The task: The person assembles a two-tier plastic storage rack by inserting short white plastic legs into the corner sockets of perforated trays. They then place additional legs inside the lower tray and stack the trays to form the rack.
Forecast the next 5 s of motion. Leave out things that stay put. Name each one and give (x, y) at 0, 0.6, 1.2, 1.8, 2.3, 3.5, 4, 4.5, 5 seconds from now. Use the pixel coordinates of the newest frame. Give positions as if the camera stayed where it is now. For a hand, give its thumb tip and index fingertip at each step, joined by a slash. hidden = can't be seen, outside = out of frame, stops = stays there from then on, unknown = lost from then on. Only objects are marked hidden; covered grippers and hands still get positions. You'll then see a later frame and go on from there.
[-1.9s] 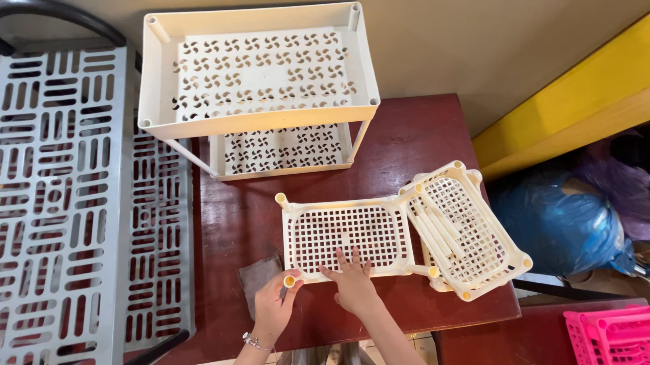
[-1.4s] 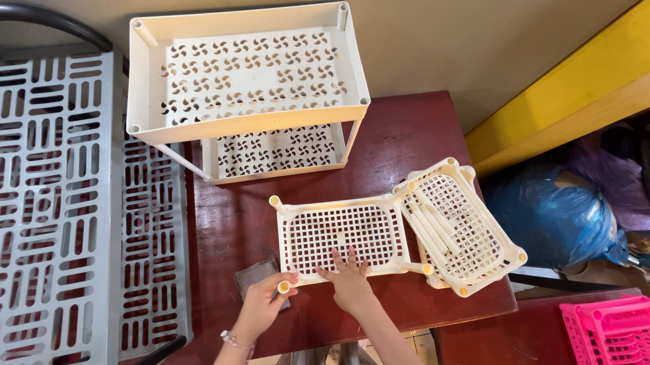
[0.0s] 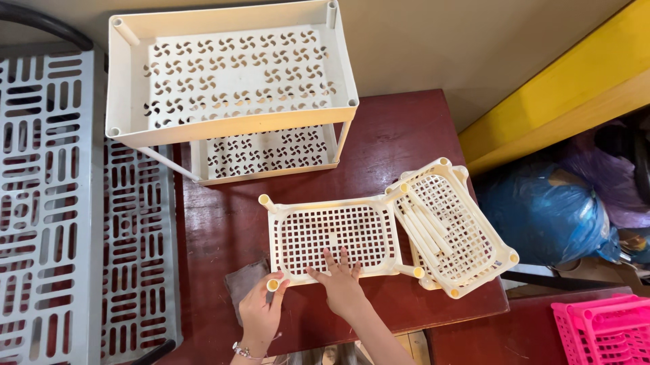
long white plastic leg: (274, 284) (274, 279) (239, 270) (223, 283) (196, 297) stops
left hand: (284, 283)/(277, 276) (287, 279)/(278, 273) (247, 260)/(246, 250) (232, 289)/(218, 276) (287, 276)/(267, 252) (348, 271)/(370, 252) (348, 276)/(368, 252) (358, 277)/(377, 252) (408, 287)/(422, 263)
right hand: (338, 291)/(309, 271) (337, 290)/(309, 270) (337, 290)/(308, 269) (337, 284)/(311, 266) (341, 277)/(334, 261) (387, 271)/(377, 266) (384, 266)/(397, 275) (387, 271)/(396, 269) (389, 278)/(385, 250)

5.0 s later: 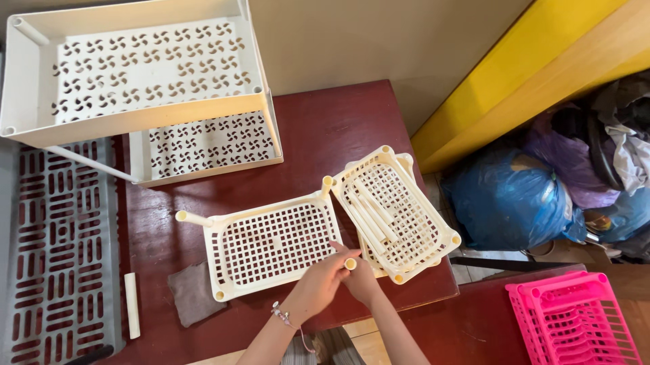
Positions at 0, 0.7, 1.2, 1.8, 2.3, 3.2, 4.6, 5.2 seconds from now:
long white plastic leg: (348, 263) (345, 264) (348, 267) (347, 266) (346, 267) (271, 284) (139, 306) (139, 306)
left hand: (343, 277)/(356, 252) (344, 273)/(351, 261) (349, 274)/(352, 263) (349, 274)/(351, 261) (347, 273)/(348, 260) (280, 268)/(274, 255) (181, 261)/(162, 242) (221, 211)/(209, 229)
right hand: (336, 271)/(332, 244) (336, 273)/(333, 240) (335, 271)/(334, 243) (338, 273)/(333, 243) (336, 269)/(335, 240) (325, 271)/(331, 241) (247, 276)/(248, 252) (248, 280)/(247, 254)

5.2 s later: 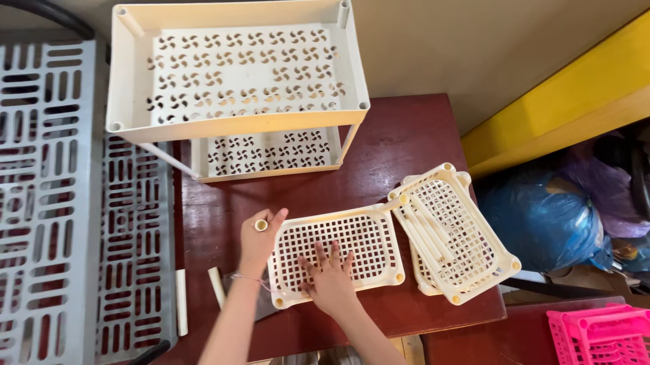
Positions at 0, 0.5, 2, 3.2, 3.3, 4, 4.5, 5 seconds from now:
long white plastic leg: (262, 225) (260, 233) (210, 295) (211, 311) stops
left hand: (285, 215)/(272, 232) (278, 216)/(265, 234) (218, 303)/(201, 281) (233, 291)/(215, 274) (254, 283)/(239, 264) (350, 305)/(338, 254) stops
right hand: (301, 285)/(301, 258) (301, 286)/(300, 259) (299, 289)/(298, 260) (300, 289)/(298, 261) (302, 289)/(299, 262) (384, 217)/(405, 192) (384, 208)/(389, 202) (382, 209)/(389, 200)

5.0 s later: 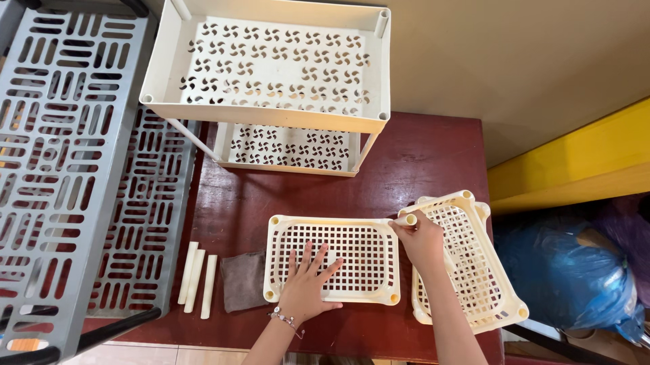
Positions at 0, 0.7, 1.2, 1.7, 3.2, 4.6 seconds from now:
long white plastic leg: (404, 220) (408, 220) (407, 222) (409, 225) (190, 258) (179, 270)
left hand: (340, 309)/(342, 260) (340, 308)/(342, 260) (342, 308)/(343, 260) (342, 307)/(343, 258) (200, 286)/(191, 260) (283, 302)/(272, 274)
right hand: (391, 224)/(400, 216) (393, 223)/(405, 218) (396, 225)/(401, 218) (396, 223)/(396, 215) (304, 291)/(317, 247) (313, 292)/(305, 259)

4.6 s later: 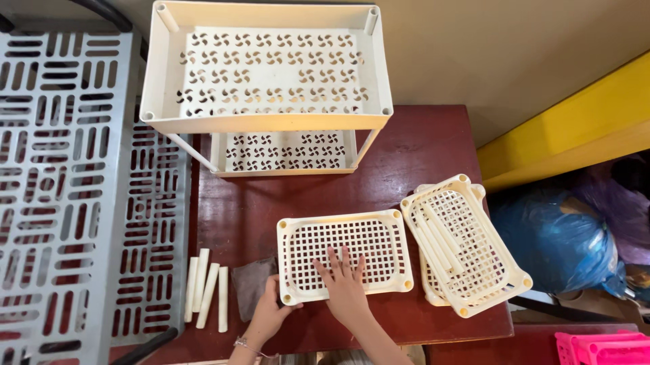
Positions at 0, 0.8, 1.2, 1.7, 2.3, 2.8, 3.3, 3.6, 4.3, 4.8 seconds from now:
cream lattice tray: (344, 255) (337, 232) (336, 254) (333, 243) (339, 243) stops
short white plastic foot: hidden hidden (280, 300) (284, 292) (285, 283) (286, 283) (286, 282) (287, 283) (233, 268) (232, 268)
short white plastic foot: hidden (278, 266) (279, 266) (278, 220) (285, 212) stops
short white plastic foot: hidden hidden (389, 267) (399, 270) (402, 275) stops
left hand: (301, 305)/(286, 279) (288, 273)/(275, 259) (286, 274)/(273, 253) (289, 251)/(278, 231) (294, 252)/(282, 230) (288, 294)/(292, 270) (291, 285)/(285, 277) (290, 288)/(284, 280) (242, 263)/(233, 256) (283, 230)/(272, 202)
right hand: (328, 291)/(316, 259) (331, 261)/(326, 245) (326, 256)/(317, 233) (325, 255)/(322, 225) (320, 275)/(330, 242) stops

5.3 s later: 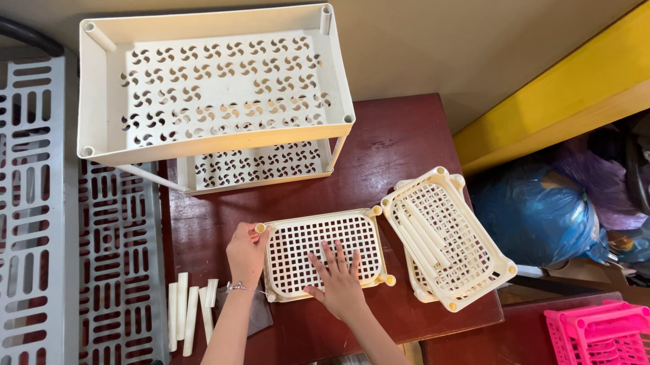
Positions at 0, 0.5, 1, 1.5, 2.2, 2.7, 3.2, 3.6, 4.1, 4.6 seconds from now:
short white plastic foot: (261, 229) (258, 224) (211, 291) (231, 281) stops
short white plastic foot: (387, 279) (387, 279) (387, 279) (385, 277) (381, 275) (381, 275) (382, 277) (337, 274) (221, 285) (220, 283)
left hand: (268, 229)/(258, 228) (259, 225)/(251, 224) (213, 280)/(203, 274) (329, 288)/(313, 252) (360, 289)/(364, 255) (361, 290)/(362, 255) (360, 286)/(362, 255) (338, 286)/(333, 267) (230, 288)/(215, 278) (332, 291)/(330, 253)
right hand: (305, 288)/(312, 252) (305, 288)/(313, 253) (308, 288)/(314, 254) (367, 264)/(378, 255) (387, 285)/(383, 277) (387, 282)/(383, 278) (380, 275)/(390, 275) (331, 278)/(335, 267) (311, 278)/(311, 266) (369, 226)/(374, 203)

